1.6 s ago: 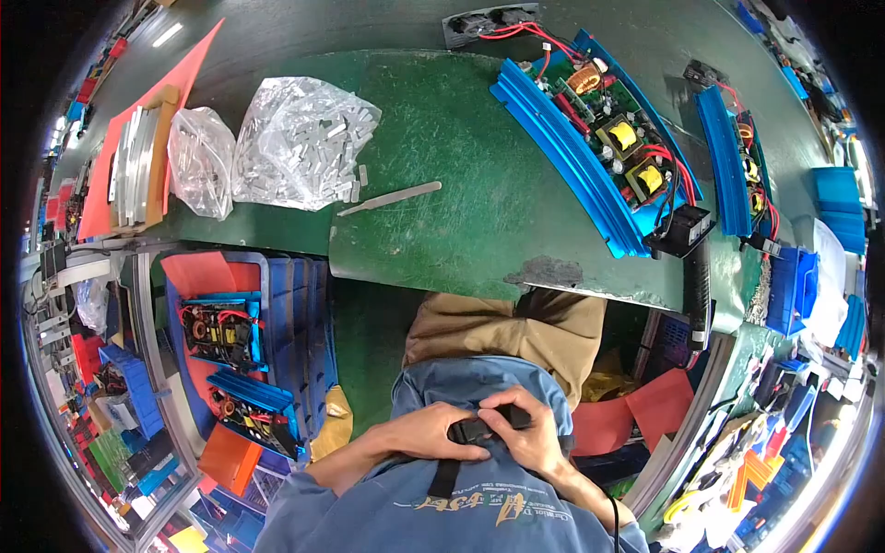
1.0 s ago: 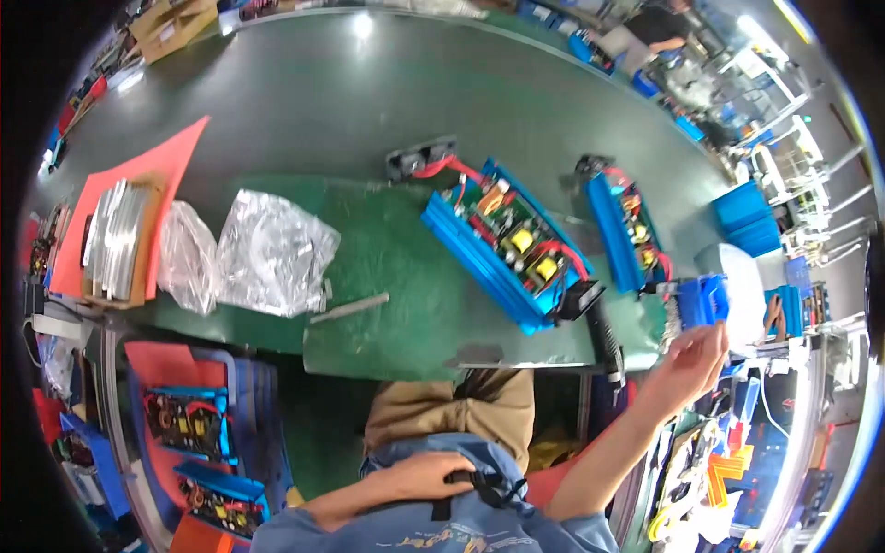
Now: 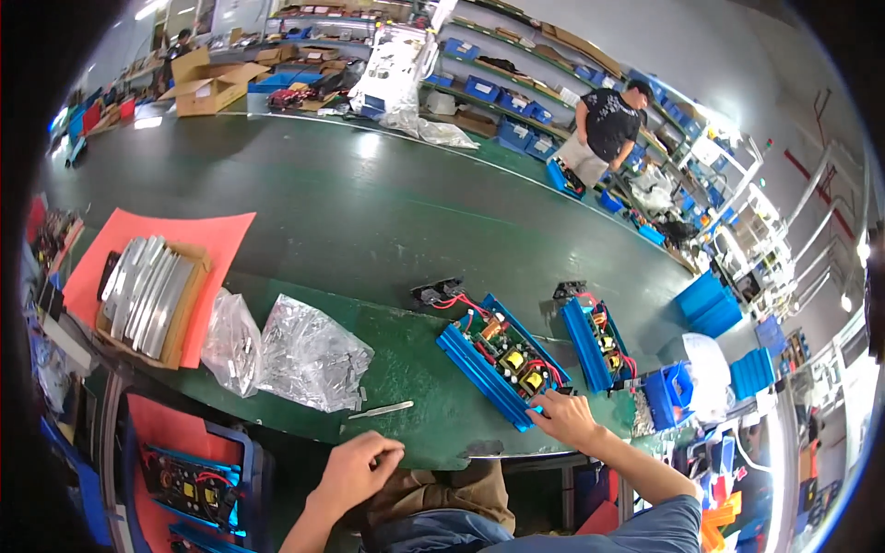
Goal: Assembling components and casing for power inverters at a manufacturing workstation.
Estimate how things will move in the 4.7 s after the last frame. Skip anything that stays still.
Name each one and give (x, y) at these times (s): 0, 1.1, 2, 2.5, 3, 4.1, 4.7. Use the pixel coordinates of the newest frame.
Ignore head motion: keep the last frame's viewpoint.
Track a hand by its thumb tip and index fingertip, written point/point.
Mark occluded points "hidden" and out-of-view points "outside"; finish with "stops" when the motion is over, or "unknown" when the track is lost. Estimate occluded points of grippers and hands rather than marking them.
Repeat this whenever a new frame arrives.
open blue power inverter with wired end panels: (506, 361) (490, 394) (492, 399) (497, 384) (520, 380) (477, 377) (486, 392)
metal tweezers: (382, 409) (373, 407) (385, 412) hidden hidden (444, 398) hidden
black electric screwdriver: (582, 431) (582, 431) (587, 426) (583, 407) stops
left hand: (397, 457)/(394, 452) (368, 412)/(371, 401) (378, 412)/(379, 408) (418, 333)/(421, 307) (468, 423)/(471, 411) (453, 403)/(445, 389) (407, 391)/(398, 392)
right hand: (526, 416)/(533, 407) (553, 433)/(539, 417) (585, 431)/(593, 417) (525, 424)/(527, 411) (551, 382)/(558, 374) (546, 462)/(552, 429) (569, 398)/(559, 381)

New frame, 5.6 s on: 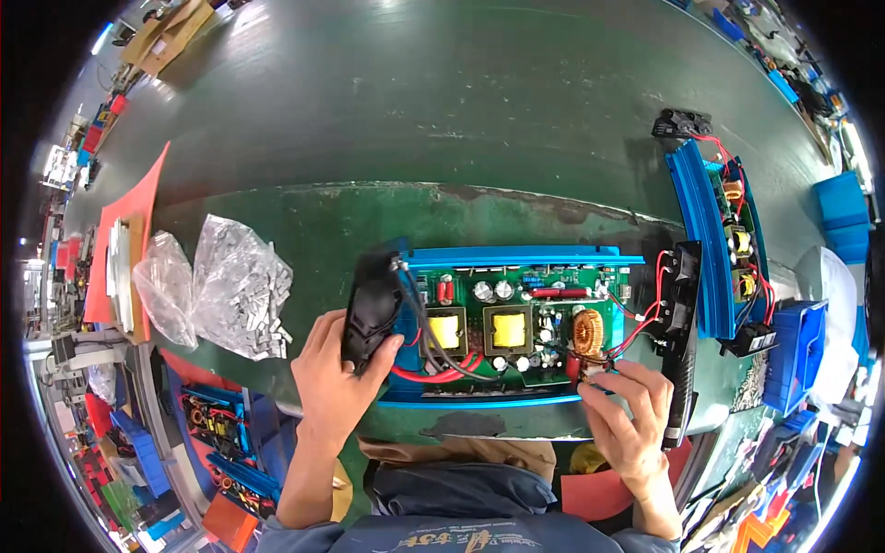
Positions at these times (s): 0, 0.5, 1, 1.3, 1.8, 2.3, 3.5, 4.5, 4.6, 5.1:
open blue power inverter with wired end panels: (505, 326) (504, 331) (518, 318) (530, 318) (503, 310) (518, 308) stops
metal tweezers: hidden hidden hidden hidden hidden hidden (481, 406) (452, 381) (448, 376) (457, 371)
black electric screwdriver: (680, 380) (680, 380) (680, 380) (680, 380) (680, 380) (680, 380) (680, 380) (570, 465) (538, 468) (514, 456)
left hand: (393, 344)/(360, 324) (423, 436)/(414, 419) (452, 418)/(451, 401) (281, 315)/(269, 304) (256, 305)/(251, 296) (478, 444)/(481, 429) (489, 422)/(494, 404) (469, 376)/(475, 370) (464, 370)/(469, 365) (476, 369)/(471, 356)
right hand: (588, 406)/(582, 392) (553, 399)/(570, 374) (572, 376)/(594, 370) (588, 407)/(607, 382) (560, 392)/(572, 365) (488, 444)/(491, 437) (561, 417)/(560, 408) (531, 510)/(548, 485) (510, 511)/(530, 485) (521, 491)/(516, 468)

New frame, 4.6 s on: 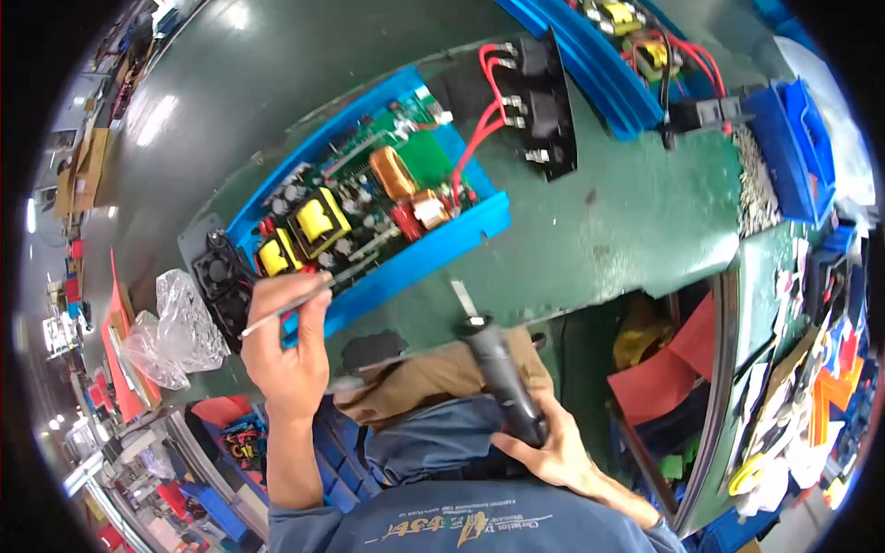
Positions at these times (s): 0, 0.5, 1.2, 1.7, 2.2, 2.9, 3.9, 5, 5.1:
metal tweezers: (296, 304) (297, 295) (334, 298) (325, 297) (298, 289) (312, 289) hidden (348, 118) (343, 112)
black electric screwdriver: (503, 380) (457, 373) (465, 373) (475, 371) (456, 371) (461, 377) (462, 373) (460, 379) (458, 379)
left hand: (318, 294)/(310, 286) (318, 287)/(308, 276) (345, 295)/(333, 287) (345, 289)/(335, 280) (316, 285)/(306, 270) (332, 287)/(323, 278) (354, 312)/(333, 294) (355, 127)/(358, 112) (353, 127)/(355, 117)
right hand: (492, 441)/(511, 403) (487, 414)/(480, 387) (516, 395)/(476, 406) (521, 405)/(497, 397) (491, 405)/(478, 384) (507, 383)/(466, 408) (493, 440)/(491, 436) (476, 437)/(473, 423) (476, 438)/(472, 431)

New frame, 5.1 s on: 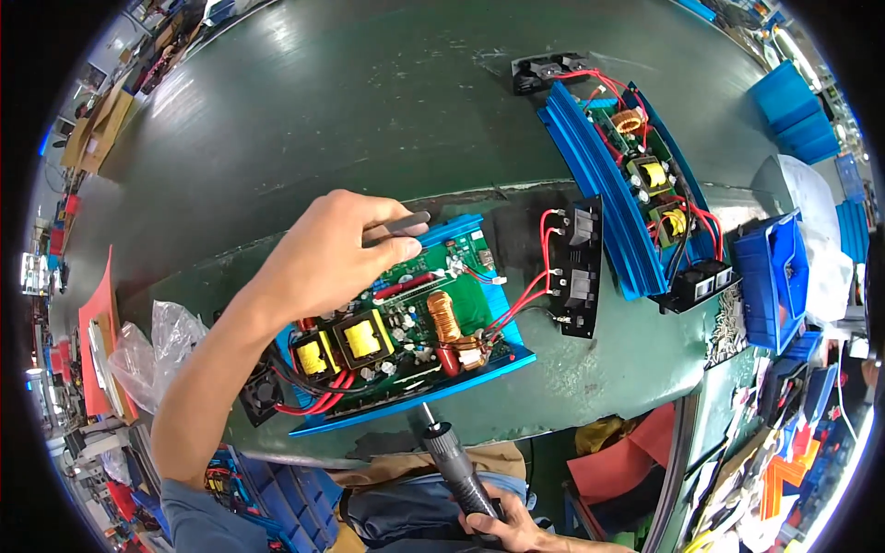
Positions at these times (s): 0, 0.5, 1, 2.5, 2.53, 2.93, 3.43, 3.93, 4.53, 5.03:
open blue power inverter with wired end panels: (394, 325) (396, 328) (406, 327) (418, 316) (418, 316) (394, 329) (393, 324) (392, 334) stops
metal tweezers: (396, 227) (383, 226) (376, 241) (432, 214) (414, 227) (377, 313) (339, 413) (417, 458) (429, 448) (431, 451)
black electric screwdriver: (458, 473) (456, 475) (451, 478) (451, 480) (452, 479) (453, 482) (456, 480) (481, 479) (478, 485) (495, 486)
left hand: (406, 249)/(404, 232) (407, 248)/(404, 232) (406, 251)/(404, 233) (464, 235)/(454, 215) (446, 245)/(441, 224) (336, 378)/(327, 338) (350, 374)/(348, 344) (398, 429)/(396, 395) (392, 432)/(398, 395) (394, 431)/(406, 396)
right hand: (467, 519)/(461, 511) (461, 515)/(454, 503) (458, 523)/(452, 496) (460, 526)/(458, 507) (460, 526)/(458, 506) (460, 526)/(458, 502) (460, 524)/(458, 505) (473, 526)/(462, 504) (513, 497)/(460, 504) (520, 491)/(455, 513)

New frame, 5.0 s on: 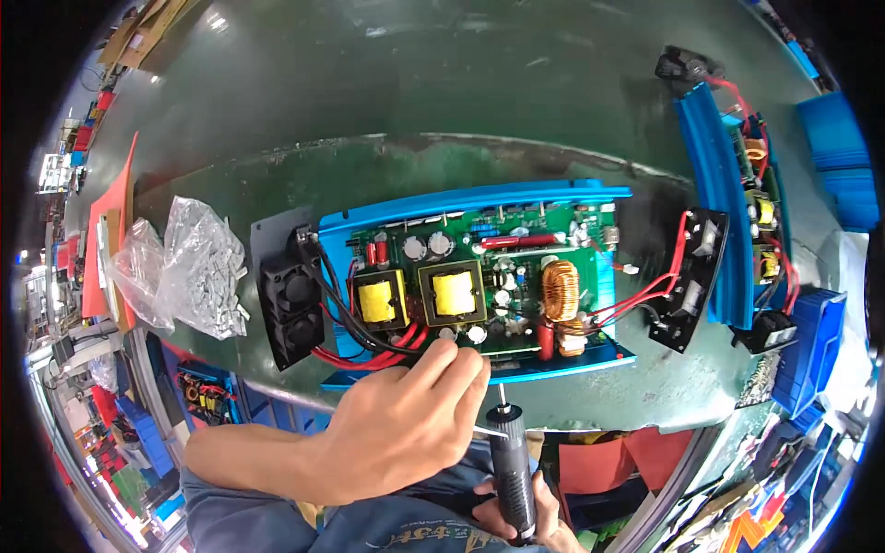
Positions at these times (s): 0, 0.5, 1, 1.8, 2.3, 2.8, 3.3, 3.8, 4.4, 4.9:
open blue power inverter with wired end panels: (473, 286) (484, 278) (489, 298) (479, 285) (465, 280) (470, 274) (485, 271) stops
metal tweezers: (481, 430) (407, 396) (325, 351) (345, 378) (355, 390) (314, 366) (276, 341) stops
black electric screwdriver: (512, 467) (654, 421) (697, 345) (692, 379) (692, 379) (692, 379) (703, 365) (682, 375) (574, 438) (463, 427)
small metal clamp bar: hidden hidden hidden hidden hidden hidden hidden hidden (218, 351) (420, 346)
left hand: (448, 403)/(475, 367) (327, 317)/(292, 281) (326, 300)/(305, 248) (288, 354)/(239, 315) (386, 374)/(367, 360) (373, 371)/(361, 352) (241, 274)/(236, 266) (221, 264)/(216, 253) (232, 327)/(232, 320) (393, 352)/(402, 338)
right hand: (539, 479)/(463, 486) (611, 467)/(631, 441) (652, 398)/(684, 377) (379, 343)/(412, 340) (440, 295)/(463, 304) (477, 304)/(499, 275) (696, 379)/(725, 366) (660, 410)/(703, 391) (519, 480)/(544, 456) (471, 482)/(481, 452)

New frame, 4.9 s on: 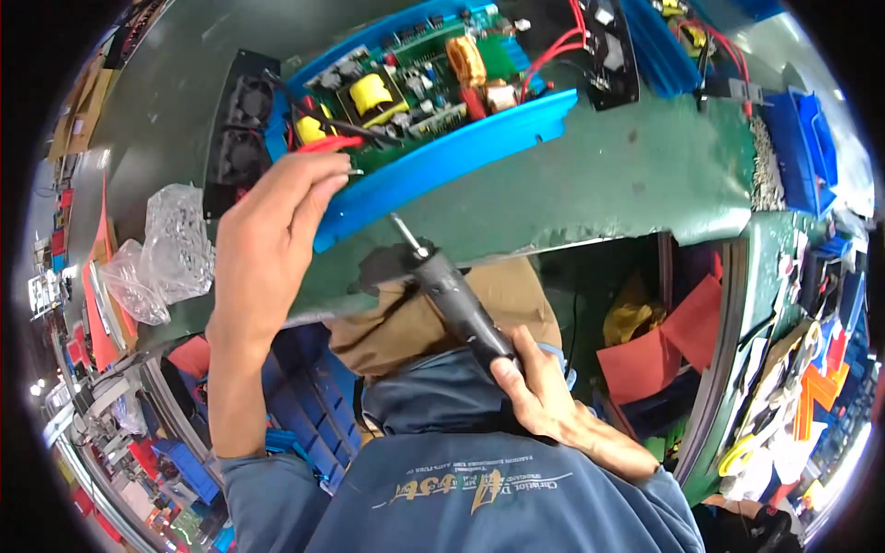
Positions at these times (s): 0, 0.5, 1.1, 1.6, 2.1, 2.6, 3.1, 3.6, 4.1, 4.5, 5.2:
metal tweezers: (240, 248) (240, 248) (240, 248) (240, 248) (240, 248) (240, 248) (240, 248) (240, 248) (240, 248) (290, 240) (281, 245)
black electric screwdriver: (460, 307) (442, 308) (442, 309) (461, 336) (466, 334) (466, 334) (463, 331) (502, 318) (676, 230) (682, 169) (682, 169)
left hand: (330, 185)/(333, 167) (333, 183)/(329, 174) (334, 181)/(331, 170) (352, 205)/(344, 201) (355, 204)/(352, 196) (347, 223)/(354, 205) (366, 238)/(362, 205) (367, 225)/(365, 194) (227, 256)/(216, 232) (284, 261)/(275, 249) (287, 258)/(266, 251)
right hand: (486, 366)/(491, 335) (481, 348)/(469, 326) (491, 328)/(451, 345) (501, 337)/(446, 363) (511, 328)/(442, 371) (518, 330)/(448, 364) (499, 334)/(446, 348) (540, 324)/(486, 337) (666, 281)/(686, 255) (717, 134)/(726, 115) (703, 110)/(721, 99)

